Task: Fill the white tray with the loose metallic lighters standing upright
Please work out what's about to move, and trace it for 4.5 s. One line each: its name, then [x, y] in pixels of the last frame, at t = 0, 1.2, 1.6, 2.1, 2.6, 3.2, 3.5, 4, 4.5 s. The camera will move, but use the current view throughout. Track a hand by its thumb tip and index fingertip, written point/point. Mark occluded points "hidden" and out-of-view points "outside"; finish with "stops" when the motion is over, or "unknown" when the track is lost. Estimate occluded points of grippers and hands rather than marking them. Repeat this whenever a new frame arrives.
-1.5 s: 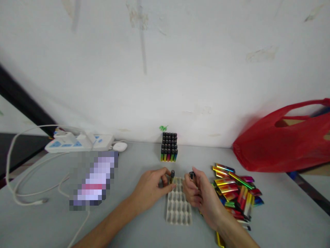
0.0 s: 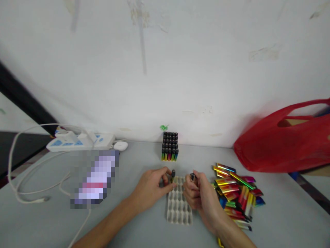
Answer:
gold metallic lighter: [193, 178] [186, 179] [179, 176] [178, 177] stops
blue metallic lighter: [226, 167] [226, 167] [226, 167] [226, 167] [226, 167] [193, 162] [189, 168] [190, 169] [197, 168]
right hand: [191, 171]/[196, 190] [186, 169]/[179, 172] [182, 174]/[178, 170] [179, 177]/[175, 172] [200, 166]/[208, 156] [190, 171]/[185, 167] [189, 171]/[189, 161] [190, 173]/[186, 160] [190, 167]/[186, 161]

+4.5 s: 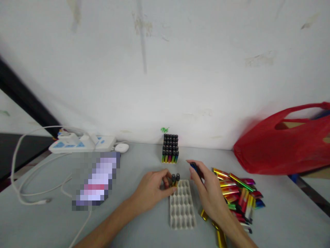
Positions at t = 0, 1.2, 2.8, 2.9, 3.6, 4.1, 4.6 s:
blue metallic lighter: [197, 170] [197, 179] [188, 179] [189, 179] [181, 179] stops
silver and gold lighter: [222, 174] [222, 174] [222, 174] [222, 174] [222, 174] [210, 168] [201, 165]
right hand: [191, 169]/[187, 163] [194, 168]/[197, 189] [193, 167]/[185, 167] [194, 167]/[185, 166] [185, 174]/[183, 170] [199, 171]/[198, 166] [193, 175]/[187, 166]

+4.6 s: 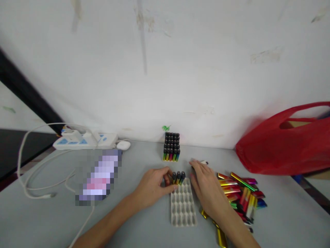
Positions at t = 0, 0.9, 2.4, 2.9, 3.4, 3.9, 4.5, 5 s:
silver and gold lighter: [202, 163] [194, 168] [198, 175] [197, 176] stops
right hand: [194, 174]/[189, 164] [194, 174]/[190, 172] [195, 166]/[200, 187] [193, 168]/[200, 187] [193, 171]/[200, 188] [193, 168]/[199, 188] [192, 170]/[199, 189] [193, 173]/[198, 190]

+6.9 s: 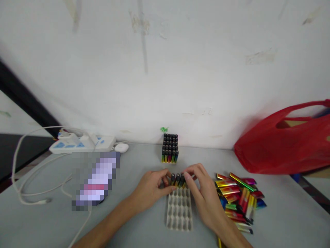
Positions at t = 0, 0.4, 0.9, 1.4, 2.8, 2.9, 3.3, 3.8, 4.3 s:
green metallic lighter: [242, 182] [242, 182] [242, 182] [199, 167] [199, 164] [202, 167] [204, 167] [206, 167] [205, 172]
right hand: [187, 174]/[182, 178] [199, 168]/[203, 161] [199, 169]/[209, 163] [191, 171]/[191, 161] [196, 164]/[194, 167] [194, 164]/[195, 173] [200, 162]/[192, 164] [197, 163]/[198, 174] [203, 160]/[202, 181]

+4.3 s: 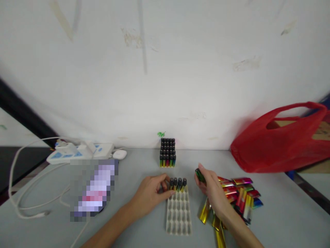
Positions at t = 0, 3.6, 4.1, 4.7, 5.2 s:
green metallic lighter: [200, 176] [198, 179] [190, 182] [188, 185] [187, 186]
right hand: [200, 164]/[200, 184] [199, 168]/[189, 180] [192, 169]/[187, 173] [190, 175]/[187, 184] [197, 172]/[198, 170]

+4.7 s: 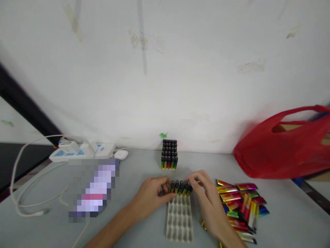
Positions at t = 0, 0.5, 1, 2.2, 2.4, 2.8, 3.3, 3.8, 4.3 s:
white plastic tray: [179, 216] [179, 216] [179, 216] [180, 216] [179, 214] [178, 206] [177, 203] stops
magenta metallic lighter: [246, 187] [246, 187] [254, 188] [196, 179] [194, 179] [197, 177] [201, 178] [201, 181] [200, 184]
left hand: [176, 196]/[169, 195] [176, 197]/[168, 197] [176, 196]/[167, 196] [176, 196]/[167, 197] [175, 194]/[166, 196] [173, 188]/[164, 192] [173, 185]/[165, 189] [175, 188]/[172, 175] [175, 198]/[167, 190]
right hand: [191, 178]/[188, 186] [199, 174]/[199, 173] [214, 173]/[229, 180] [199, 181]/[190, 170] [197, 182]/[189, 172] [197, 178]/[190, 172] [197, 169]/[196, 180] [198, 170]/[203, 191] [194, 174]/[203, 194]

